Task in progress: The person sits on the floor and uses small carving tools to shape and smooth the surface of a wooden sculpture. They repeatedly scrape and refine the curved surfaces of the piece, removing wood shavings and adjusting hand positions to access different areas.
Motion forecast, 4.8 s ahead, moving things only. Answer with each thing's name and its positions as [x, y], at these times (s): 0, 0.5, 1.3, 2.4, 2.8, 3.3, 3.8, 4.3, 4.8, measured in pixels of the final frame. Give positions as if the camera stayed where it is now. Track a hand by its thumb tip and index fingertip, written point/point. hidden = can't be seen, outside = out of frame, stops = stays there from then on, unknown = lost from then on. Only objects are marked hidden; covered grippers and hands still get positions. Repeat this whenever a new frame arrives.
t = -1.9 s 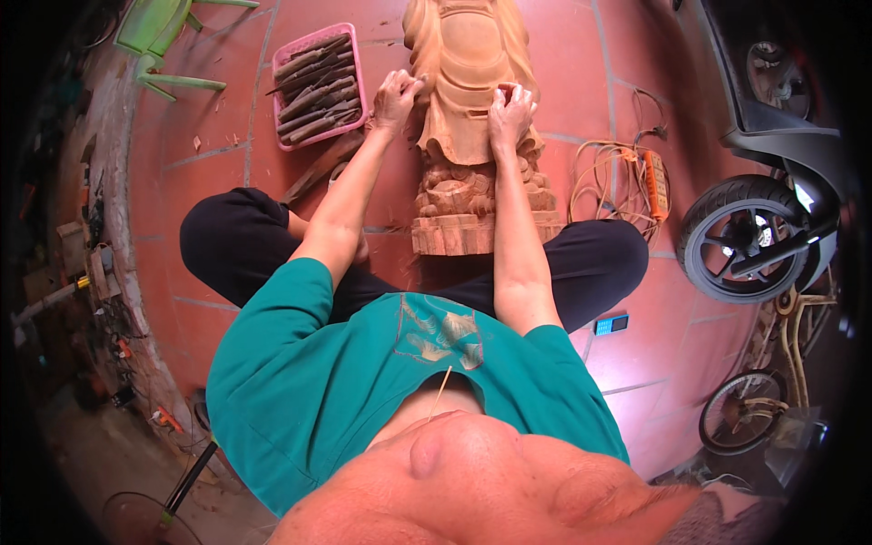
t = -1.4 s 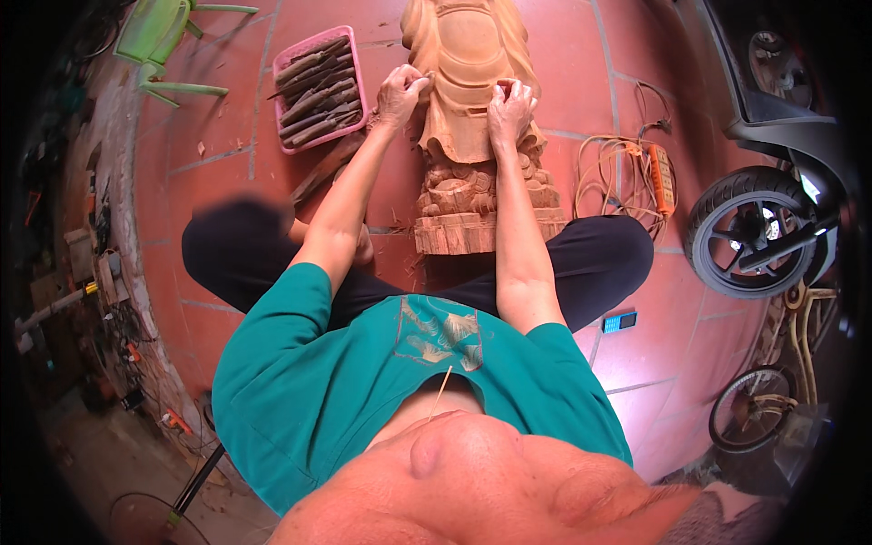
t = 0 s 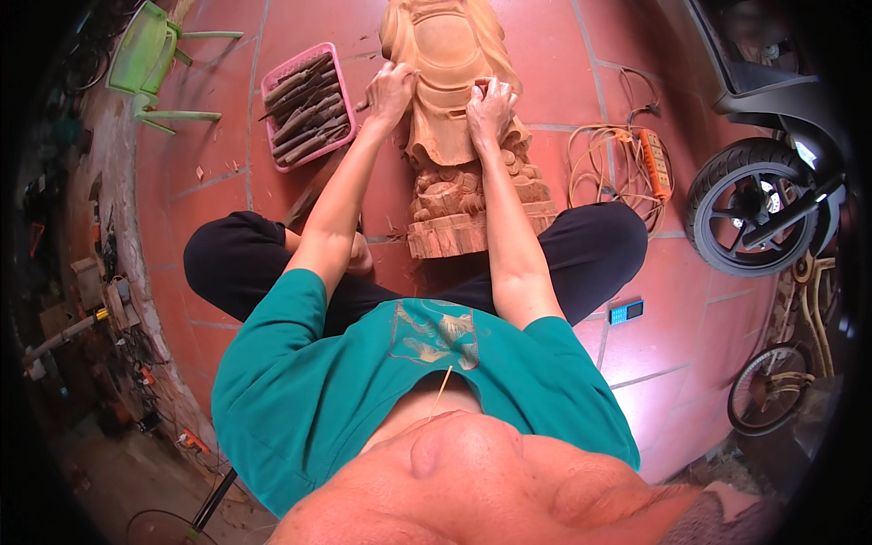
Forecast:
wooden-handled carving chisel: [386, 90] [377, 112] [381, 111] [384, 117] stops
left hand: [413, 73]/[407, 74] [401, 93]/[403, 96] [403, 108]/[402, 102] [409, 112]/[419, 112] stops

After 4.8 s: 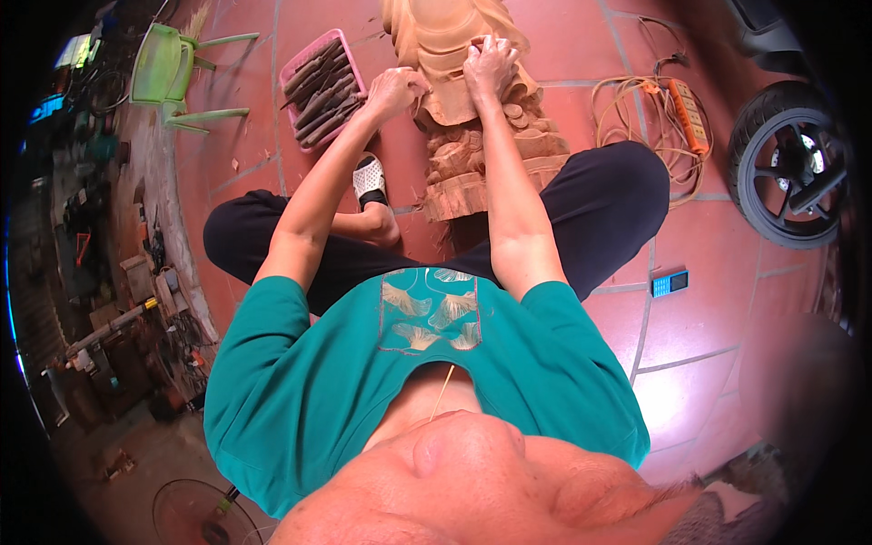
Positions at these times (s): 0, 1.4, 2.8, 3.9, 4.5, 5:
left hand: [415, 84]/[421, 84] [408, 100]/[408, 98] [404, 93]/[410, 90] [407, 77]/[411, 74] [413, 89]/[418, 86] [417, 99]/[421, 94]
right hand: [469, 46]/[474, 42] [464, 47]/[469, 44] [463, 42]/[463, 40] [501, 52]/[500, 53] stops

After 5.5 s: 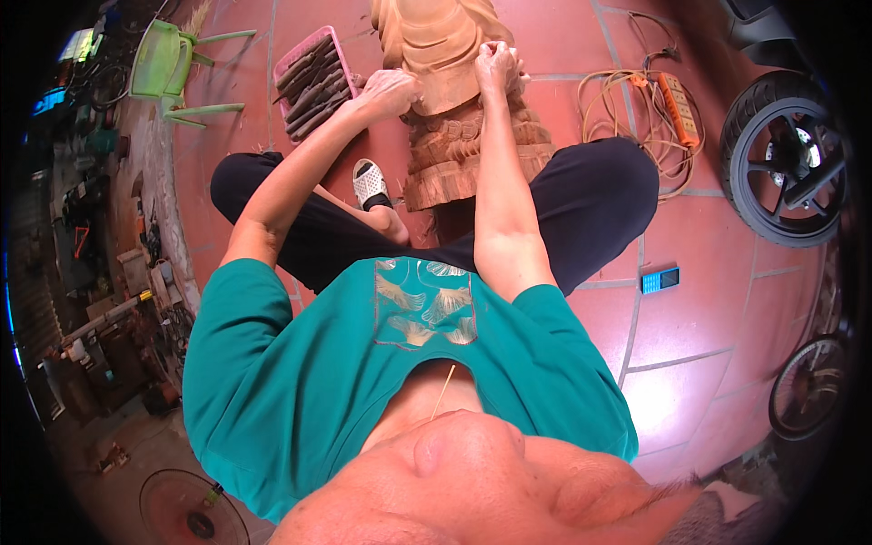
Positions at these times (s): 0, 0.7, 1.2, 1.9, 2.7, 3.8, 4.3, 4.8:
left hand: [406, 96]/[410, 95] [404, 100]/[406, 99] [401, 88]/[405, 88] [401, 89]/[404, 86] [405, 77]/[405, 76] [395, 70]/[399, 71] [412, 79]/[409, 79] [413, 65]/[413, 64]

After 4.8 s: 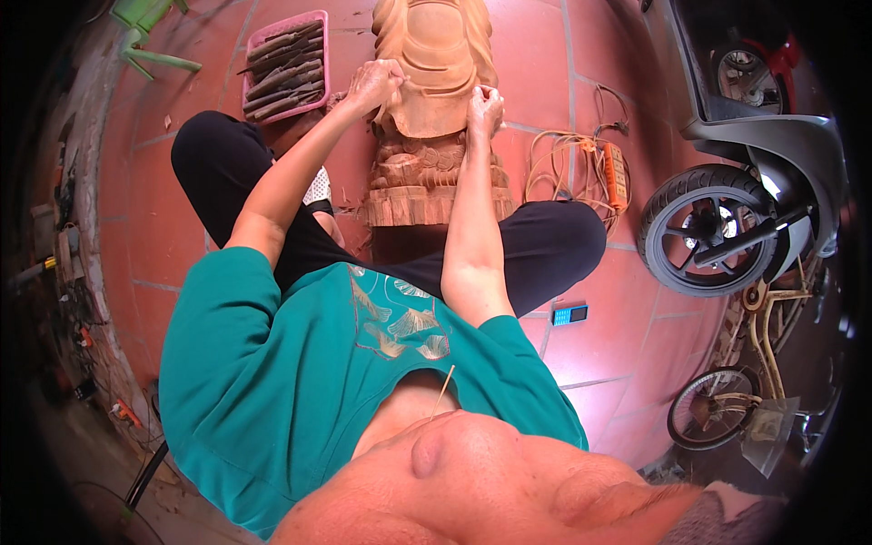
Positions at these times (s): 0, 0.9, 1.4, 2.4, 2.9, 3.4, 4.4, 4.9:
wooden-handled carving chisel: [367, 90] [381, 96] [381, 103] [359, 87] [424, 115] [462, 90] [448, 87] [443, 93]
left hand: [402, 81]/[400, 80] [405, 91]/[405, 91] [411, 93]/[407, 93] [384, 74]/[379, 77] [407, 86]/[411, 80] [405, 104]/[402, 101] stops
right hand: [475, 89]/[477, 90] [474, 90]/[477, 92] [476, 89]/[477, 91] [471, 83]/[472, 82] [429, 69]/[423, 70] [439, 90]/[434, 84] [417, 87]/[426, 86] [413, 88]/[425, 86]

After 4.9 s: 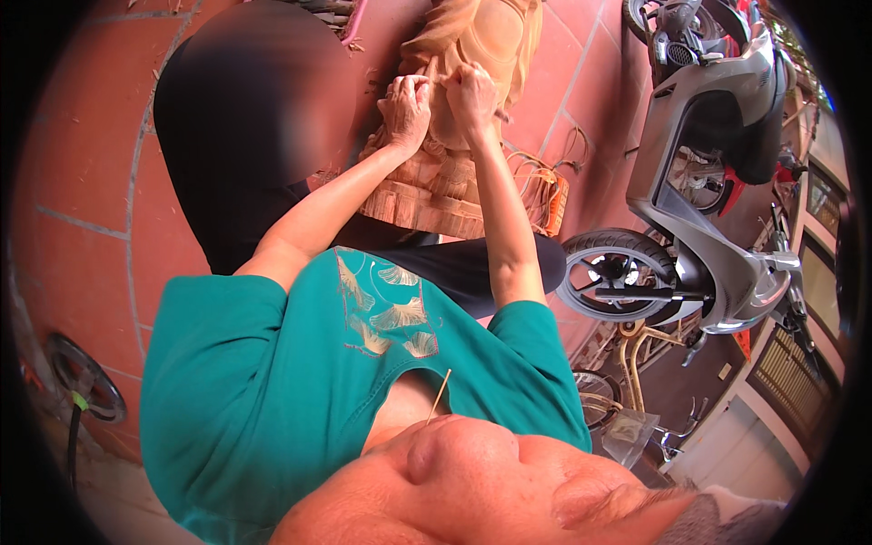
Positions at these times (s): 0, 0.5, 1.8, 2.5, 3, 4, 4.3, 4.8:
wooden-handled carving chisel: [470, 95] [474, 105] [457, 90] [452, 78] [458, 100] [455, 110] [453, 83] [454, 102]
left hand: [424, 85]/[421, 80] [412, 82]/[404, 78] [417, 81]/[412, 79] [417, 83]/[414, 80] [412, 82]/[411, 79] stops
right hand: [444, 75]/[456, 79] [445, 82]/[457, 83] [441, 71]/[443, 70] [436, 59]/[438, 59] [436, 82]/[440, 81] [438, 93]/[438, 92] [436, 62]/[437, 60] [436, 80]/[439, 81]

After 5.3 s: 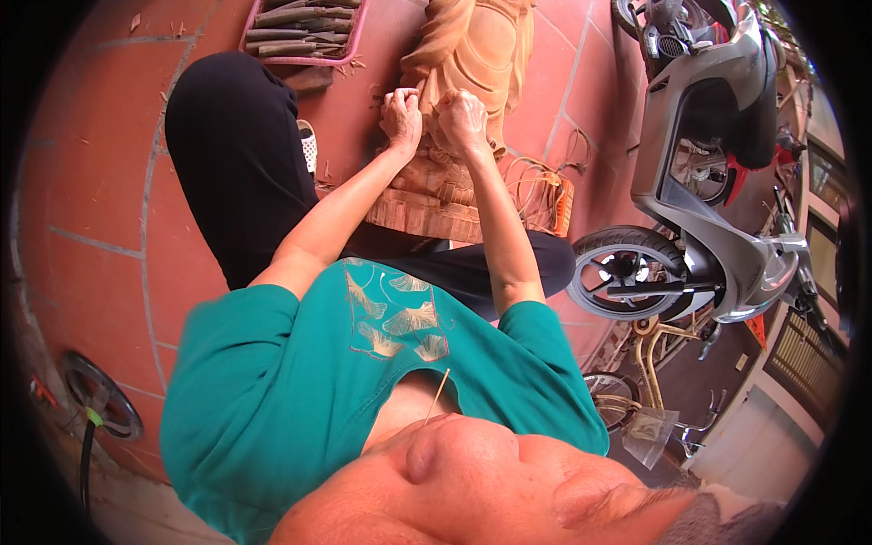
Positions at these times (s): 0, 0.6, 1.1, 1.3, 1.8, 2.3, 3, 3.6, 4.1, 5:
wooden-handled carving chisel: [462, 124] [457, 120] [454, 104] [457, 117] [451, 110] [456, 85] [456, 95] [462, 107] [462, 120] [458, 82]
right hand: [443, 101]/[445, 106] [440, 100]/[444, 101] [435, 86]/[435, 85] [441, 97]/[442, 97] [423, 95]/[426, 93] [430, 77]/[428, 73] [432, 80]/[435, 79] [441, 89]/[444, 92] [443, 102]/[443, 103] [435, 68]/[438, 67]

